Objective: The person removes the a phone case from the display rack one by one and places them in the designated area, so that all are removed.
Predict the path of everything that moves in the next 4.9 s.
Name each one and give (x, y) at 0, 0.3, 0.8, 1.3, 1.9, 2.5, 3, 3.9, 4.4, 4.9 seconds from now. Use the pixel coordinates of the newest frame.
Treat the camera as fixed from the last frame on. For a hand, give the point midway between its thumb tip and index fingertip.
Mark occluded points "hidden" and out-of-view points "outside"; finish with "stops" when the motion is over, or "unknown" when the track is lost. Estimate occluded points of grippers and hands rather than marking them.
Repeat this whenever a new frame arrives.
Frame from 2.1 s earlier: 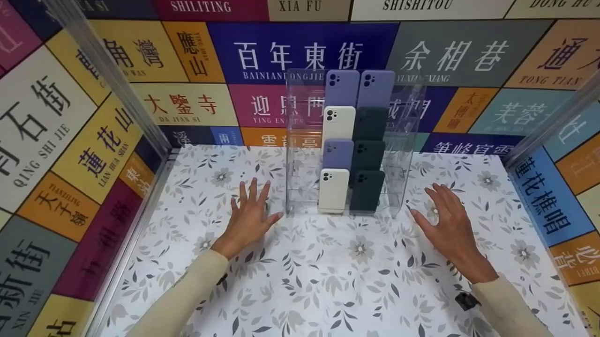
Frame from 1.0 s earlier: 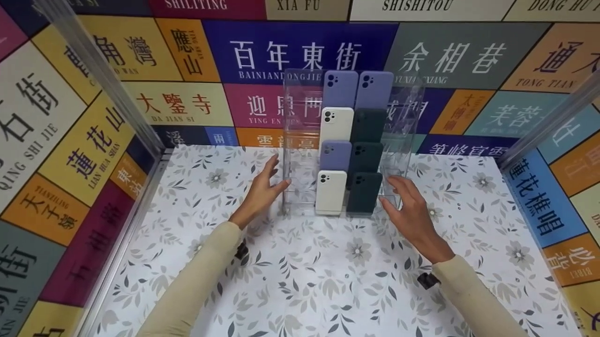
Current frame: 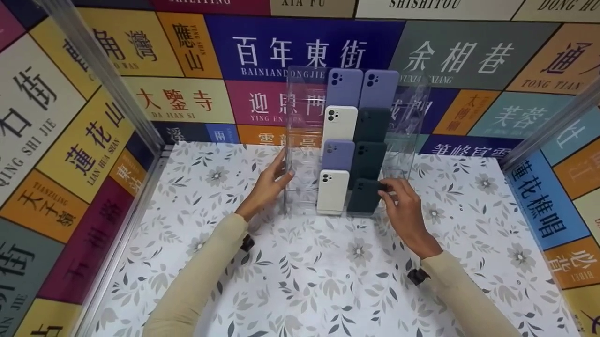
dark green phone case: (365, 196) (367, 195) (340, 215) (306, 236) (285, 252) (277, 257) (274, 261) stops
right hand: (385, 183) (388, 181) (361, 199) (325, 213) (301, 221) (294, 228) (320, 219) (355, 182) stops

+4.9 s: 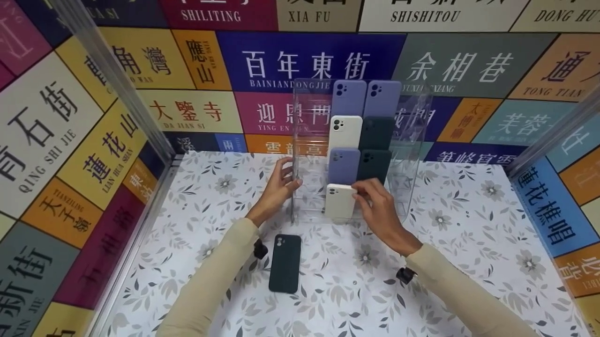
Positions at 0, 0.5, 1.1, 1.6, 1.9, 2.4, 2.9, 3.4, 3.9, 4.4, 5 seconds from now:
white phone case: (340, 202) (336, 220) (325, 249) (318, 260) (315, 264) (310, 263) (306, 263) stops
right hand: (358, 187) (354, 204) (344, 222) (336, 231) (333, 236) (326, 235) (321, 234) (327, 233) (351, 221) (369, 201) (388, 169)

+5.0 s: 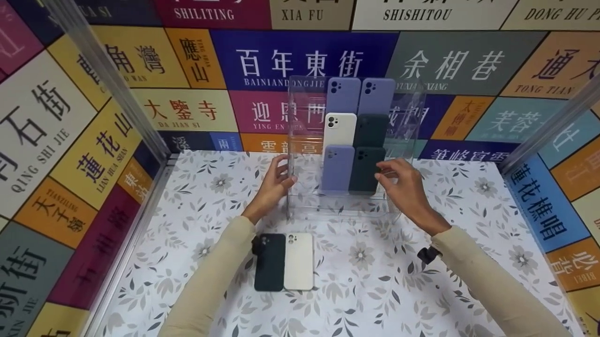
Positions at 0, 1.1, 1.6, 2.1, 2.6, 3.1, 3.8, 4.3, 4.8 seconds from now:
dark green phone case: (367, 169) (367, 171) (371, 172) (369, 185) (358, 210) (350, 225) (336, 246) (330, 253) (328, 260)
right hand: (382, 167) (384, 155) (392, 157) (392, 171) (377, 193) (366, 206) (353, 219) (345, 225) (341, 231)

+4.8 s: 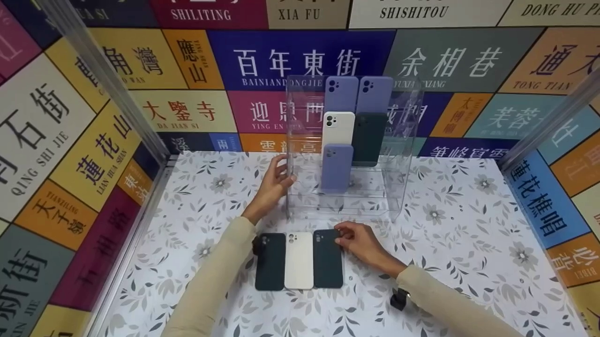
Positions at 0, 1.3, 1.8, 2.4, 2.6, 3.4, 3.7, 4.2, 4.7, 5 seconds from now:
purple phone case: (337, 167) (337, 167) (337, 167) (337, 167) (337, 167) (337, 169) (340, 167) (353, 177) (360, 202) (364, 212)
right hand: (341, 229) (359, 206) (367, 185) (368, 161) (365, 158) (354, 149) (360, 150) (375, 162) (380, 187) (385, 196)

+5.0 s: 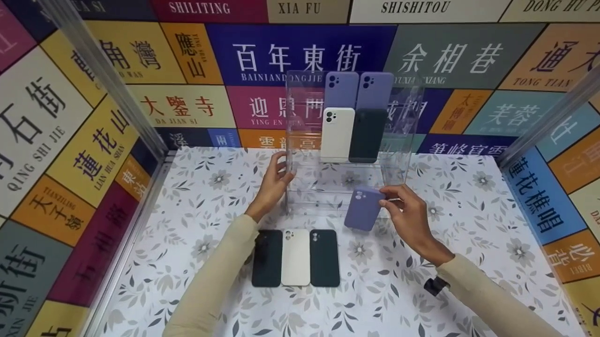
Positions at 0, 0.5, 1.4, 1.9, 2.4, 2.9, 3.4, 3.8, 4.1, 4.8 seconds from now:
purple phone case: (364, 209) (367, 231) (355, 255) (353, 257) stops
right hand: (384, 192) (387, 207) (369, 226) (365, 229) (364, 231) (381, 207) (396, 179) (396, 155) (395, 142) (391, 122)

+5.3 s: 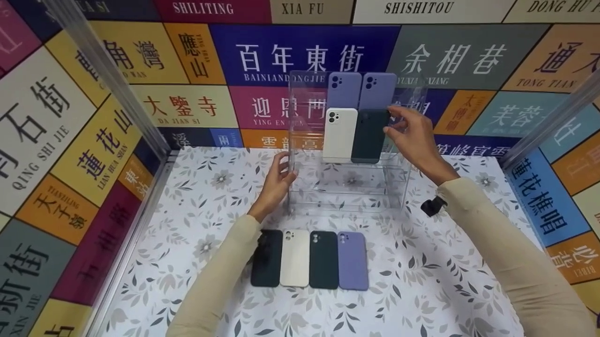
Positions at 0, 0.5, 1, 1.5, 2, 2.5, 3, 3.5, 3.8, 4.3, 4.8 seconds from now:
dark green phone case: (370, 135) (372, 138) (381, 137) (379, 166) (378, 187) (385, 207) (394, 227) (390, 247) (388, 254) (382, 259) (381, 260)
right hand: (391, 114) (393, 119) (406, 122) (404, 150) (401, 171) (407, 191) (413, 206) (408, 221) (404, 225) (396, 231) (395, 232)

